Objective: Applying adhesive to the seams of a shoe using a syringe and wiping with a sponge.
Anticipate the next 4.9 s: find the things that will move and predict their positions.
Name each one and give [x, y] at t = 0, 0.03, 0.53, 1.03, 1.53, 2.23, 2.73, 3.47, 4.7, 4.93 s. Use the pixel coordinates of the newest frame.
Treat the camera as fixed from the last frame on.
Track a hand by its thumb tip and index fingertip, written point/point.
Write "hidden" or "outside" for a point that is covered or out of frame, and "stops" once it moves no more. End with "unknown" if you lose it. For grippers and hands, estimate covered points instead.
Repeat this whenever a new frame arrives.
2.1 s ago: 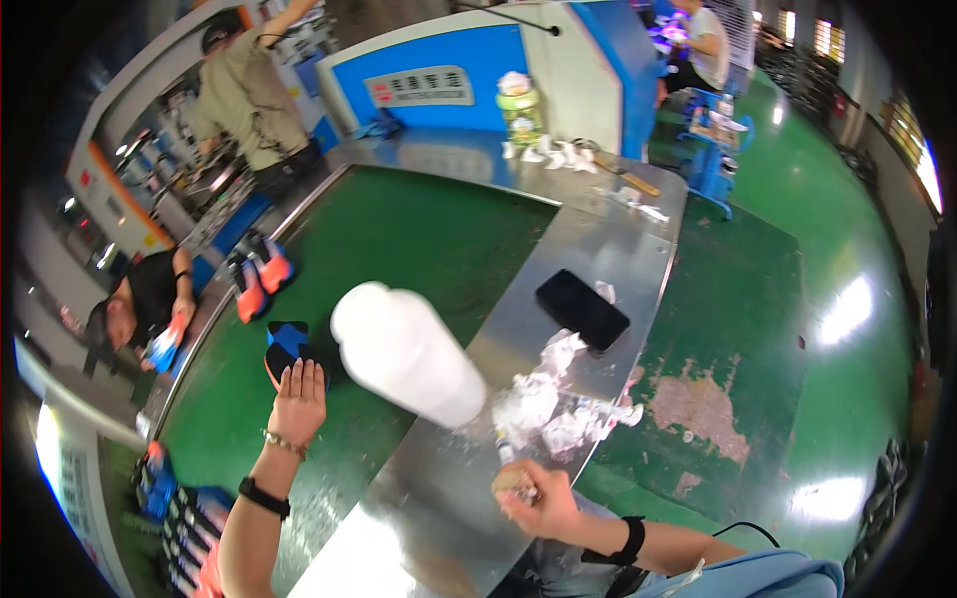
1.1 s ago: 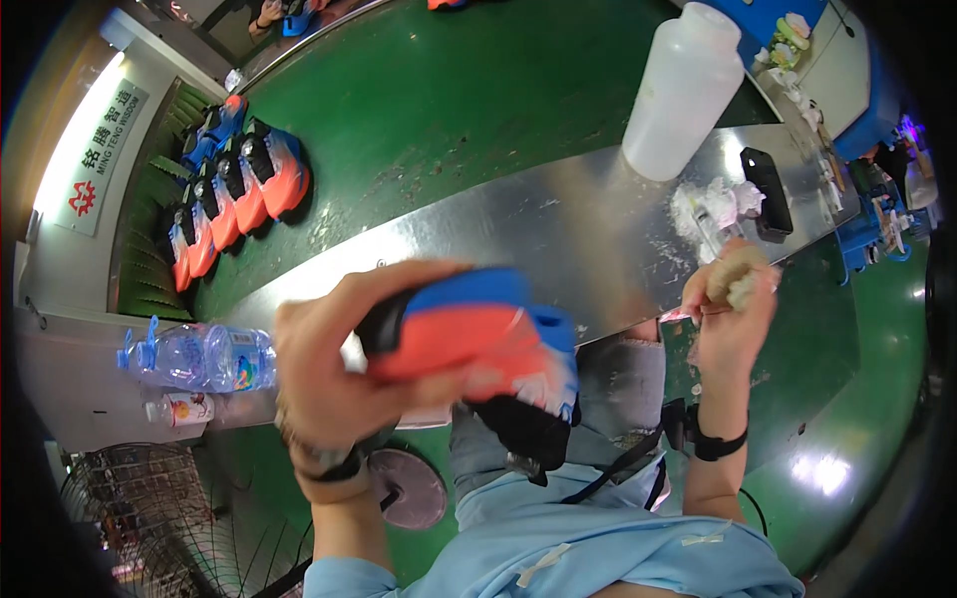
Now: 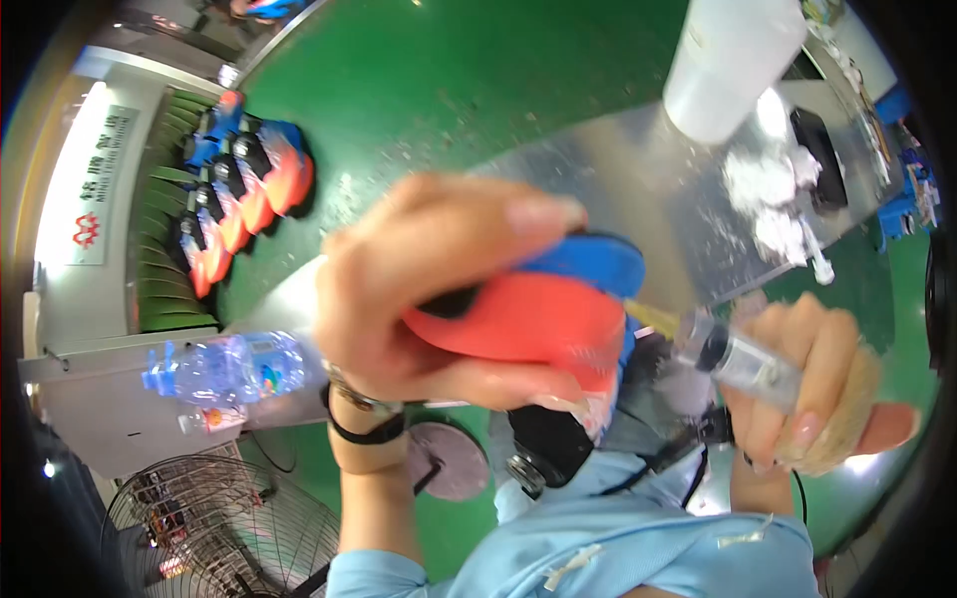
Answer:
clear syringe with yellow needle: [736, 359] [731, 359] [665, 325] [651, 354] [657, 358] [631, 314] [625, 338] [673, 434] [739, 410] [724, 418]
tan sponge: [840, 411] [834, 407] [739, 354] [711, 377] [709, 385] [666, 351] [664, 372] [728, 473] [740, 497] [721, 500]
orange and blue sneaker: [538, 341] [537, 331] [541, 296] [504, 280] [474, 281] [469, 305] [526, 350] [540, 356] [637, 293] [635, 276]
left hand: [581, 442]/[534, 223] [572, 413]/[538, 223] [514, 290]/[430, 185] [424, 197]/[319, 96] [353, 149]/[346, 117] [350, 354]/[367, 346] [506, 460]/[512, 415] [543, 456]/[585, 405] [643, 310]/[678, 280] [655, 288]/[677, 275]
right hand: [914, 401]/[810, 420] [904, 395]/[799, 413] [806, 345]/[702, 363] [770, 362]/[679, 387] [752, 376]/[677, 390] [704, 328]/[641, 343] [704, 334]/[640, 360] [763, 462]/[693, 468] [715, 571]/[728, 470] [695, 554]/[709, 469]

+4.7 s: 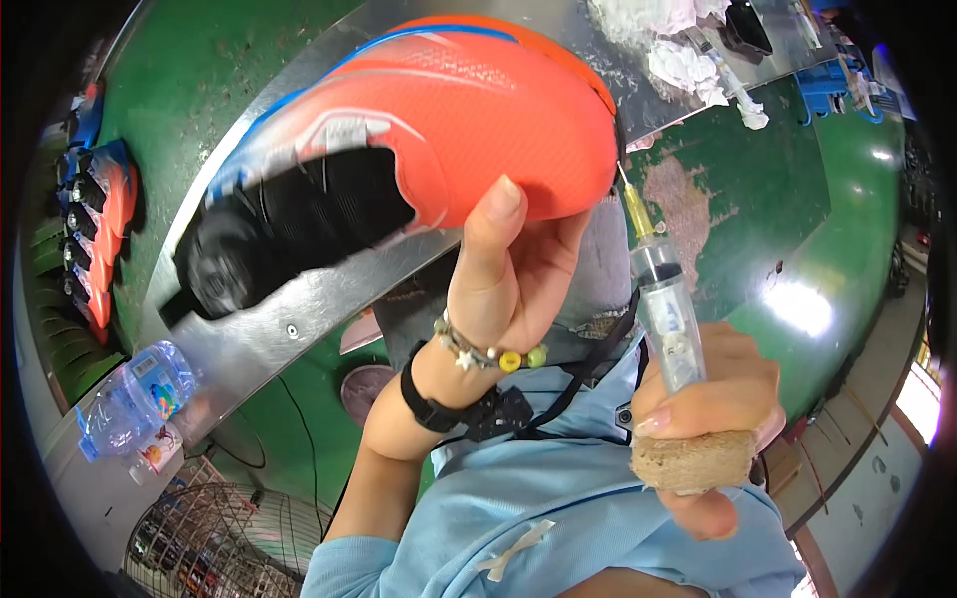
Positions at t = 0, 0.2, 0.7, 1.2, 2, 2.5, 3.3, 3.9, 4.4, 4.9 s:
clear syringe with yellow needle: [668, 317] [644, 334] [751, 275] [715, 193] [646, 87] [616, 54] [616, 39] [606, 45] [628, 60] [686, 111]
tan sponge: [692, 459] [660, 469] [751, 399] [739, 312] [688, 119] [613, 95] [606, 85] [600, 96] [613, 91] [659, 97]
orange and blue sneaker: [411, 157] [386, 130] [367, 169] [347, 220] [115, 160] stops
orange and blue sneaker: hidden hidden hidden hidden outside outside outside outside outside [204, 337]
left hand: [456, 184]/[526, 132] [459, 142]/[517, 122] [402, 223]/[485, 156] [385, 340]/[470, 207] [228, 282]/[195, 242] [300, 301]/[262, 267] outside outside unknown
right hand: [668, 564]/[666, 419] [632, 549]/[632, 423] [752, 512]/[728, 395] [774, 398]/[715, 252] [692, 114]/[668, 112] [592, 84]/[599, 77] [579, 82]/[596, 63] [568, 102]/[594, 68] [579, 92]/[594, 80] [653, 79]/[633, 83]

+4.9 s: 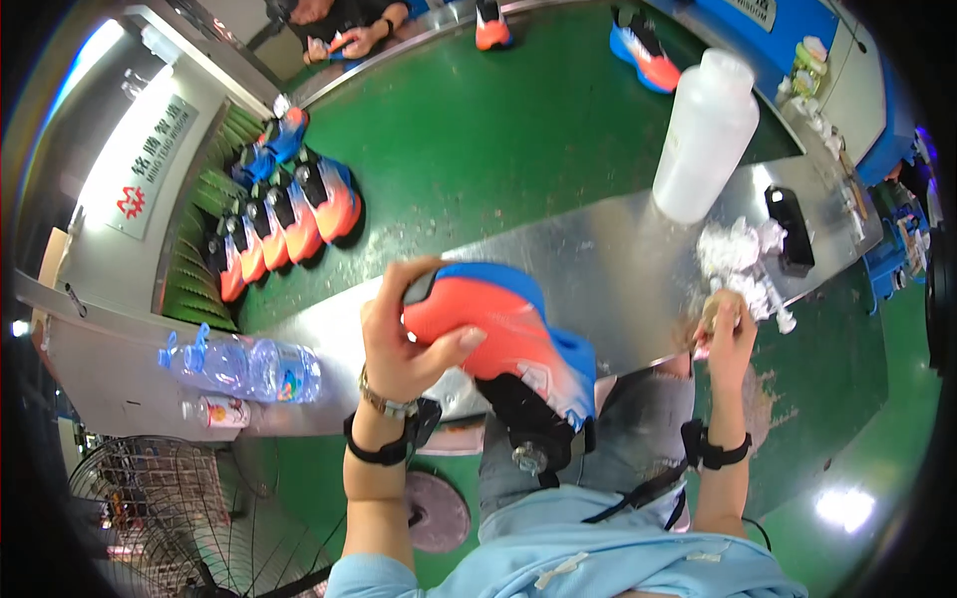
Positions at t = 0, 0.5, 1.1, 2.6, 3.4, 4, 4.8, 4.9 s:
clear syringe with yellow needle: [714, 321] [723, 378] [703, 365] [626, 381] [609, 335] [601, 351] [658, 420] [676, 422]
tan sponge: [725, 311] [805, 411] [787, 384] [670, 399] [638, 364] [634, 378] [706, 448] [723, 457]
orange and blue sneaker: [505, 351] [541, 349] [550, 317] [465, 325] [465, 340] [513, 373] [550, 368] [565, 359]
left hand: [487, 329]/[443, 262] [565, 408]/[535, 270] [572, 431]/[549, 255] [384, 209]/[392, 194] [361, 330]/[372, 332] [472, 474]/[485, 443] [553, 463]/[583, 413] [579, 443]/[605, 396]
right hand: [723, 300]/[713, 301] [837, 409]/[780, 438] [824, 352]/[758, 410] [701, 386]/[645, 410] [673, 334]/[618, 361] [669, 343]/[614, 370] [752, 427]/[678, 451] [779, 444]/[699, 455]

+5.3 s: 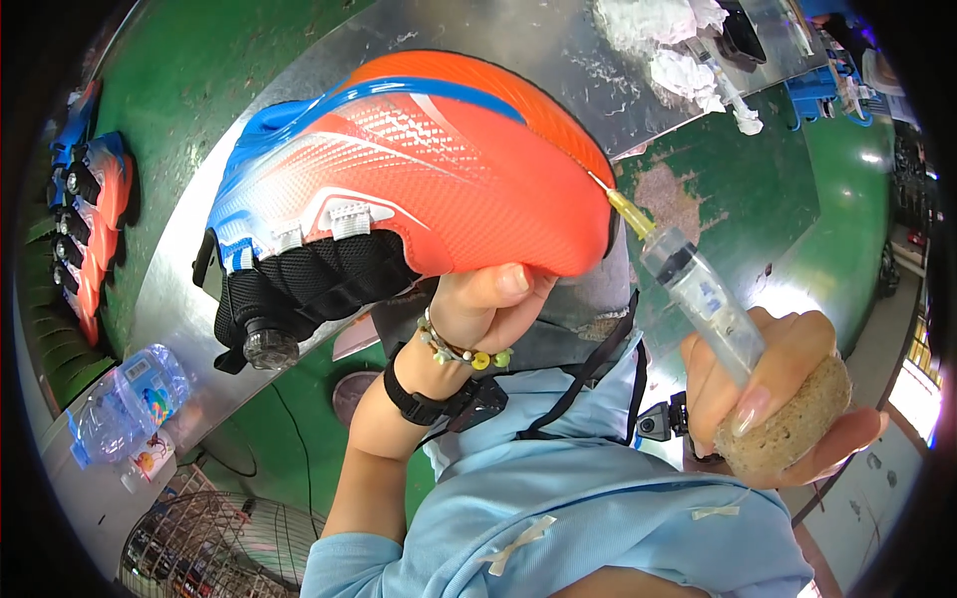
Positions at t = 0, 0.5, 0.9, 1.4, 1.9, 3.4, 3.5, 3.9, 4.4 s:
clear syringe with yellow needle: [703, 303] [702, 290] [668, 295] [634, 323] [731, 172] [684, 104] [681, 96] [643, 60] [925, 264]
tan sponge: [788, 422] [767, 414] [708, 450] [656, 445] [745, 263] [693, 158] [695, 150] [658, 97] hidden
orange and blue sneaker: [411, 187] [421, 162] [387, 102] [356, 80] [156, 100] [114, 154] stops
orange and blue sneaker: hidden hidden hidden hidden hidden hidden [257, 120] [278, 349] [281, 278]
left hand: [503, 277]/[527, 159] [521, 231]/[541, 128] [460, 143]/[530, 105] [441, 102]/[536, 106] [146, 144]/[184, 125] [232, 38]/[254, 37] [209, 295]/[228, 268] [210, 419]/[198, 396] unknown
right hand: [878, 446]/[754, 398] [831, 497]/[748, 384] [722, 551]/[675, 409] [657, 528]/[616, 409] [788, 299]/[711, 226] [660, 175]/[674, 142] [658, 162]/[681, 131] [631, 89]/[634, 83] unknown

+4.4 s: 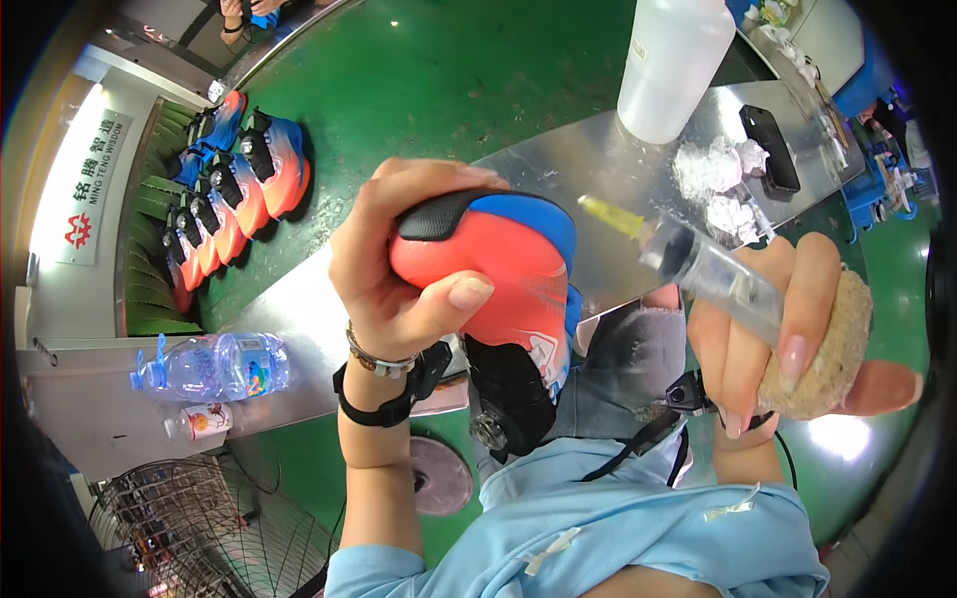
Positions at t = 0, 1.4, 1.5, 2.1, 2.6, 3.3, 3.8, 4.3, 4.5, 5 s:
clear syringe with yellow needle: [715, 277] [577, 293] [576, 294] [598, 320] [574, 278] [567, 317] [618, 366] [690, 373] [700, 366] [692, 344]
tan sponge: [827, 351] [647, 317] [645, 318] [650, 341] [609, 311] [604, 341] [675, 393] [743, 429] [748, 425] [718, 416]
orange and blue sneaker: [501, 299] [426, 260] [428, 260] [442, 273] [442, 276] [475, 329] [482, 326] [524, 295] [530, 285] [532, 247]
left hand: [504, 289]/[460, 169] [347, 162]/[339, 116] [341, 160]/[337, 115] [296, 165]/[319, 140] [306, 278]/[316, 268] [476, 430]/[480, 399] [514, 418]/[544, 370] [579, 352]/[601, 283] [591, 336]/[609, 266] [598, 261]/[625, 234]
right hand: [904, 386]/[800, 335] [711, 319]/[612, 332] [703, 318]/[610, 335] [685, 337]/[622, 353] [621, 301]/[587, 306] [633, 307]/[581, 340] [720, 368]/[645, 395] [796, 478]/[717, 419] [791, 478]/[718, 418] [739, 488]/[698, 401]

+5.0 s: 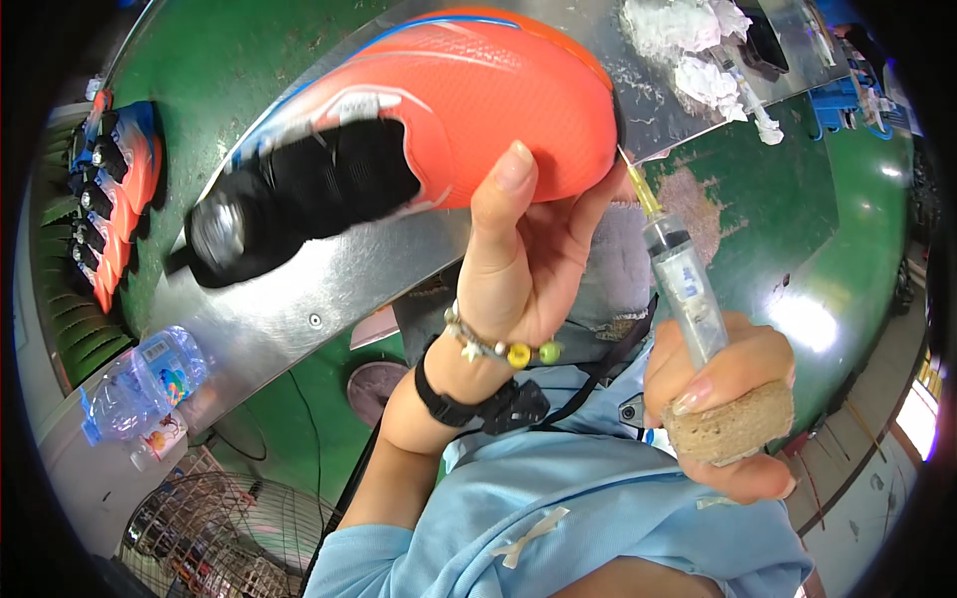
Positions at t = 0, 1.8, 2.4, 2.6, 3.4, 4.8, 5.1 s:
clear syringe with yellow needle: [688, 292] hidden hidden hidden [811, 269] [520, 250] [487, 271]
tan sponge: [730, 425] [722, 127] [722, 131] [745, 148] [880, 399] [695, 328] [618, 315]
orange and blue sneaker: hidden hidden outside [303, 27] hidden [217, 249] [275, 234]
left hand: [501, 150]/[553, 102] outside outside [240, 202]/[280, 178] [295, 409]/[146, 202] [67, 259]/[114, 111] [74, 197]/[132, 136]
right hand: [747, 538]/[698, 396] [763, 120]/[703, 119] [755, 123]/[704, 125] [774, 134]/[721, 132] unknown

